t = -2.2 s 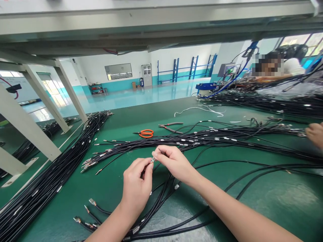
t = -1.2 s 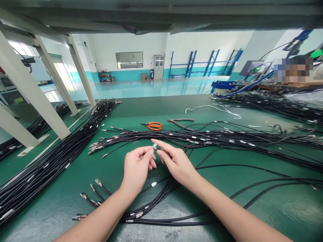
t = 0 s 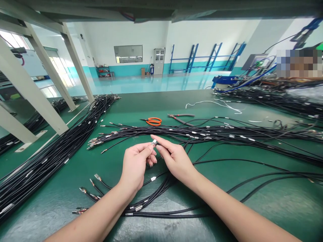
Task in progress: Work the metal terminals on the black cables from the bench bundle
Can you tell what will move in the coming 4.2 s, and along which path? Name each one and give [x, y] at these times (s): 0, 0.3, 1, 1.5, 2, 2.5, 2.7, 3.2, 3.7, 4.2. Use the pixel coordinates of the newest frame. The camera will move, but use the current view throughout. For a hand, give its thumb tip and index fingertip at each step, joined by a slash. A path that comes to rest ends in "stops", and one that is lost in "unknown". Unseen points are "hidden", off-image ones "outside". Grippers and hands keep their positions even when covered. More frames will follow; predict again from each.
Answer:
short black sleeve tube: hidden hidden hidden hidden hidden [157, 145] [160, 148] [161, 147] [158, 145] [169, 140]
right hand: [158, 146]/[150, 135] [158, 146]/[150, 135] [157, 147]/[149, 137] [157, 147]/[149, 136] [156, 148]/[149, 135] [159, 146]/[151, 138] [157, 147]/[150, 136] [158, 147]/[151, 137] [161, 146]/[153, 136] [163, 141]/[159, 131]

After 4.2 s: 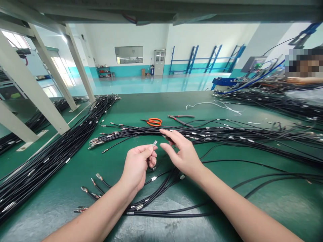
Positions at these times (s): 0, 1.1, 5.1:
black cable with metal terminal: [154, 145] [131, 163] hidden
left hand: [157, 147]/[159, 148] [130, 157]/[131, 151] unknown
right hand: [164, 142]/[160, 131] [150, 165]/[145, 167] unknown

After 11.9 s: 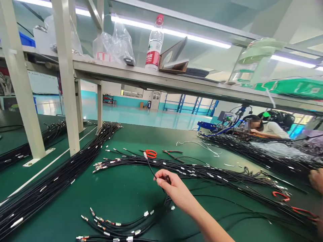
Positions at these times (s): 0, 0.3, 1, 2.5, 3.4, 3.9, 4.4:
black cable with metal terminal: [150, 167] [145, 160] [156, 179] [154, 179] [146, 187] stops
short black sleeve tube: [168, 180] [162, 176] [167, 179] [166, 177] [155, 181] [166, 186] [167, 188]
right hand: [157, 180]/[156, 182] [150, 174]/[149, 176] [157, 174]/[158, 183] [158, 175]/[159, 183] [157, 182]/[153, 183] [156, 187]/[152, 189] [155, 188]/[152, 190]

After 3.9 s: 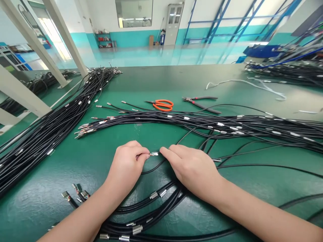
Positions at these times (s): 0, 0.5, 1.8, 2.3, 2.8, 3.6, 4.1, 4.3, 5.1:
short black sleeve tube: [188, 155] [189, 156] [187, 148] [189, 150] [161, 152] [188, 150] stops
right hand: [171, 156]/[164, 157] [169, 156]/[164, 158] [172, 153]/[163, 158] [171, 154]/[163, 159] [164, 150]/[160, 155] [167, 153]/[162, 157] [168, 152]/[160, 157] [169, 153]/[160, 157] [172, 155]/[162, 158]

